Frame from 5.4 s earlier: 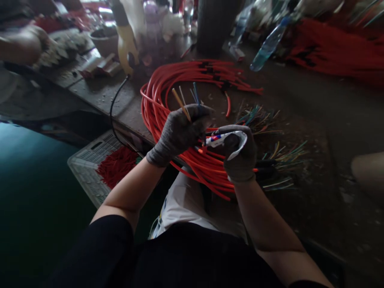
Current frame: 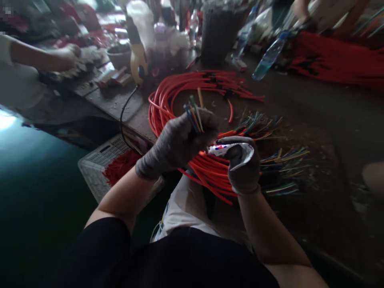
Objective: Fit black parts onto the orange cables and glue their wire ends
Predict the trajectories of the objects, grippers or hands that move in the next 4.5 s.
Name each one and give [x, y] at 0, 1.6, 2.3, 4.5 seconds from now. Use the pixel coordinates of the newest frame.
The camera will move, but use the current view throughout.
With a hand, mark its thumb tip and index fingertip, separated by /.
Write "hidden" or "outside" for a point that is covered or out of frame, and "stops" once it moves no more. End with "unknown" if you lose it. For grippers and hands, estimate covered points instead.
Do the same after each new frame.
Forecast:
white glue tube: [235, 147] [257, 168] [323, 161] [287, 160]
orange cable with colored wires: [203, 153] [224, 162] [224, 152] hidden
left hand: [219, 142]/[218, 127] [214, 157]/[228, 152] [207, 147]/[205, 143] [270, 158]/[266, 152]
right hand: [232, 144]/[224, 142] [249, 166]/[237, 165] [319, 147]/[310, 138] [293, 152]/[276, 152]

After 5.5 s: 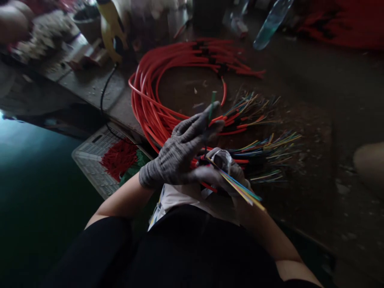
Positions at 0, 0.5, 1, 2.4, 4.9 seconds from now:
white glue tube: [221, 157] [234, 136] [231, 145] [330, 166] [356, 198]
orange cable with colored wires: [198, 161] [200, 151] [202, 158] [226, 152] hidden
left hand: [223, 173]/[232, 129] [206, 97]/[208, 104] [208, 133]/[218, 125] [211, 150]/[211, 147] [336, 205]/[318, 189]
right hand: [218, 153]/[208, 159] [228, 133]/[220, 133] [225, 139]/[217, 140] [324, 158]/[305, 148] [381, 194]/[337, 180]

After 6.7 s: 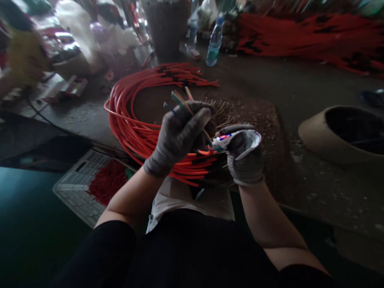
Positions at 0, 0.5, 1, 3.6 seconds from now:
white glue tube: [239, 138] [240, 174] [294, 153] [203, 131]
orange cable with colored wires: [205, 152] [215, 161] [225, 148] hidden
left hand: [213, 117]/[217, 122] [266, 238]/[264, 230] [195, 146]/[203, 142] [199, 148]/[201, 113]
right hand: [237, 131]/[226, 133] [233, 177]/[227, 173] [294, 148]/[267, 155] [200, 125]/[195, 126]

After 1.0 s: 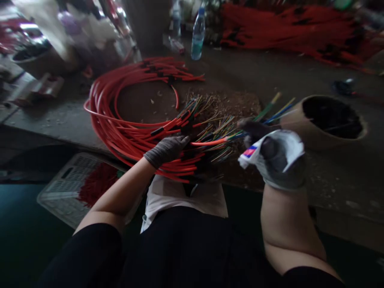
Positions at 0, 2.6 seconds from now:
white glue tube: [270, 144] [186, 128]
left hand: [183, 144]/[191, 138] [180, 146]/[183, 110]
right hand: [270, 140]/[247, 148] [182, 122]/[178, 123]

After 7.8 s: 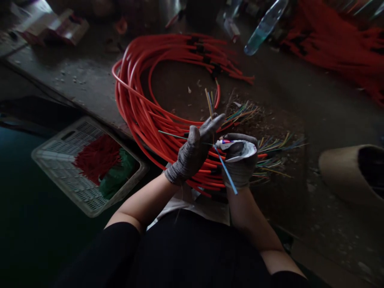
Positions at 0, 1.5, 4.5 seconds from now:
white glue tube: [239, 146] [234, 157] hidden
right hand: [234, 139]/[229, 138] [227, 158]/[223, 155] unknown

